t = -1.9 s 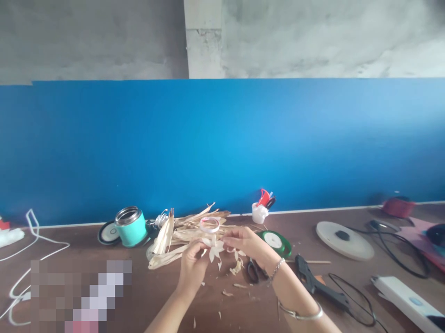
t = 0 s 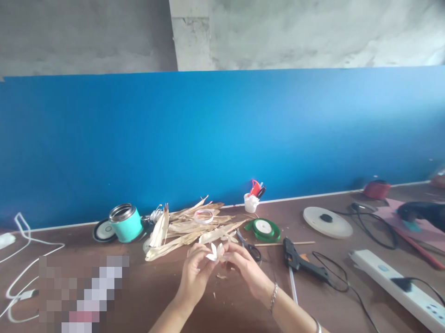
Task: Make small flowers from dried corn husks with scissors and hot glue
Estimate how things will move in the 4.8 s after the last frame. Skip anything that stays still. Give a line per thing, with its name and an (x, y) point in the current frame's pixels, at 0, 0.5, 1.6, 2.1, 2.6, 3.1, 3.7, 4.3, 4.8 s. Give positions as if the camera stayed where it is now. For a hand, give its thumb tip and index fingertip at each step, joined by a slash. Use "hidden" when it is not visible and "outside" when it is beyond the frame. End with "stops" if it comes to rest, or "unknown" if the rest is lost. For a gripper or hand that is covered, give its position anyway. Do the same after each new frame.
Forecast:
small corn husk flower: (216, 253) (206, 242) (204, 238) stops
black hot glue gun: (298, 261) hidden (228, 237) (225, 244) stops
left hand: (217, 258)/(217, 262) (213, 251)/(212, 253) (201, 242)/(199, 241) (206, 245)/(203, 246) stops
right hand: (225, 256)/(223, 259) (265, 247)/(259, 242) (225, 240)/(226, 243) (222, 246)/(225, 251) (223, 249)/(224, 251) (225, 248)/(225, 250) (225, 249)/(227, 249) (226, 249)/(226, 252) (226, 250)/(224, 254)

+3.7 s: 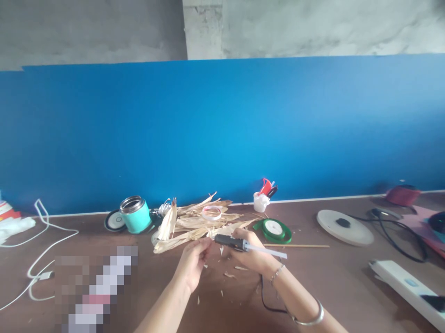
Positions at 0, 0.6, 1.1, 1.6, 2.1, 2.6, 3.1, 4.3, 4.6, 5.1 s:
small corn husk flower: (211, 236) (212, 235) (212, 235) (212, 236) (211, 236) (205, 229) (200, 227) (195, 228) (196, 228) (210, 225)
black hot glue gun: (234, 243) (234, 244) (234, 244) (234, 244) (233, 246) (253, 230) (298, 259) (303, 261) stops
left hand: (212, 241)/(210, 241) (212, 241)/(211, 242) (212, 241)/(211, 241) (212, 241)/(210, 241) (211, 240)/(208, 240) (203, 235)/(201, 235) (200, 234)/(199, 235) (195, 235)/(194, 238) (196, 234)/(196, 236) (210, 232)/(209, 229)
right hand: (233, 248)/(235, 248) (234, 248)/(234, 250) (233, 249)/(232, 252) (234, 249)/(233, 250) (233, 248)/(232, 253) (264, 240)/(257, 231) (304, 260)/(302, 250) (220, 236)/(219, 238) (221, 230)/(222, 236) (223, 223)/(226, 230)

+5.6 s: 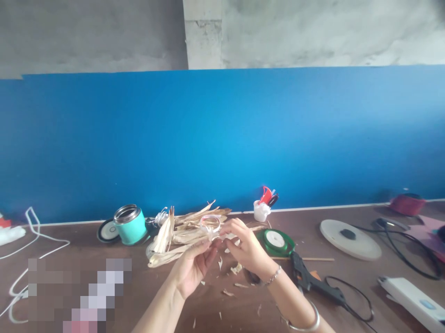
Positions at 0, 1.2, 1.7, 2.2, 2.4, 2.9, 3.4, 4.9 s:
small corn husk flower: (211, 235) (215, 240) (216, 239) (216, 239) (215, 238) (214, 236) (213, 242) (214, 245)
left hand: (209, 243)/(209, 234) (218, 244)/(220, 244) (219, 244)/(220, 242) (219, 246)/(221, 247) (217, 246)/(218, 249) (212, 242)/(212, 244) (213, 248)/(215, 249) (205, 249)/(214, 247)
right hand: (231, 241)/(221, 239) (226, 239)/(227, 247) (225, 241)/(227, 247) (224, 240)/(226, 246) (225, 240)/(225, 245) (227, 235)/(227, 236) (217, 250)/(220, 245) (214, 249)/(221, 250)

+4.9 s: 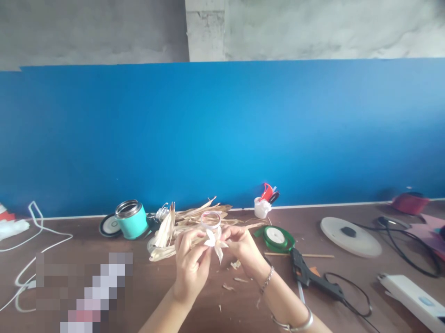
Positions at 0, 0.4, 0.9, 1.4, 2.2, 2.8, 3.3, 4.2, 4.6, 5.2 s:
small corn husk flower: (215, 240) (213, 239) (211, 234) (207, 228) (208, 228) (212, 230) (213, 229) (214, 234) (213, 237) (209, 233)
left hand: (206, 244)/(214, 243) (205, 243)/(212, 243) (207, 239)/(211, 241) (207, 234)/(207, 235) (209, 234)/(210, 236) (212, 237)/(214, 237) (213, 239)/(218, 237) (213, 239)/(215, 242) (210, 242)/(212, 242) (204, 237)/(207, 234)
right hand: (215, 244)/(222, 245) (214, 243)/(219, 244) (213, 243)/(216, 234) (215, 241)/(218, 235) (219, 230)/(226, 245) (217, 236)/(219, 241) (220, 234)/(222, 238) (220, 239)/(221, 243) (218, 241)/(219, 248) (221, 233)/(218, 236)

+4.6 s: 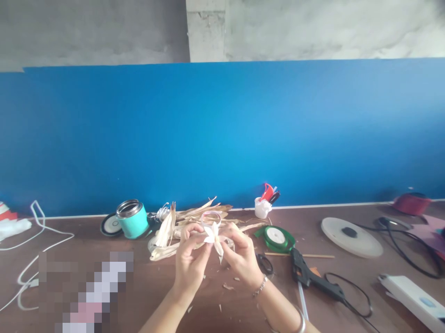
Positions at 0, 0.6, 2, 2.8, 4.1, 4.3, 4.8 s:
left hand: (210, 241)/(213, 241) (204, 237)/(207, 234) (207, 239)/(211, 239) (210, 237)/(211, 240) (210, 240)/(215, 240) (209, 240)/(212, 238) (208, 239)/(211, 238)
right hand: (219, 241)/(219, 248) (222, 233)/(218, 236) (221, 239)/(216, 240) (229, 227)/(226, 236) (218, 236)/(221, 244) (219, 235)/(219, 242) (217, 239)/(215, 244)

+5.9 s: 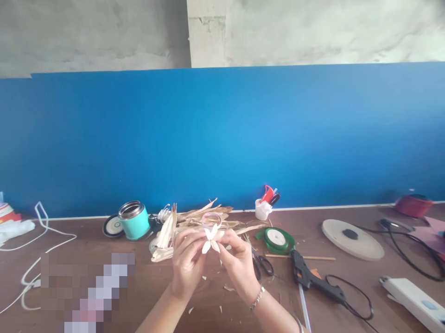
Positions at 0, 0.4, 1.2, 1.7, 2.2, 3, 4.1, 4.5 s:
small corn husk flower: (211, 239) (209, 240) (212, 242) (210, 241) (207, 241) (216, 248) (214, 245) (215, 242)
left hand: (206, 243)/(212, 240) (206, 244)/(209, 245) (208, 243)/(211, 246) (207, 243)/(209, 246) (205, 243)/(209, 245) (214, 247)/(218, 254) (212, 245)/(216, 251) (213, 244)/(214, 247)
right hand: (213, 242)/(211, 247) (215, 243)/(211, 245) (217, 239)/(223, 251) (215, 242)/(217, 249) (209, 245)/(212, 244) (219, 240)/(221, 241) (221, 238)/(224, 247) (219, 244)/(220, 248)

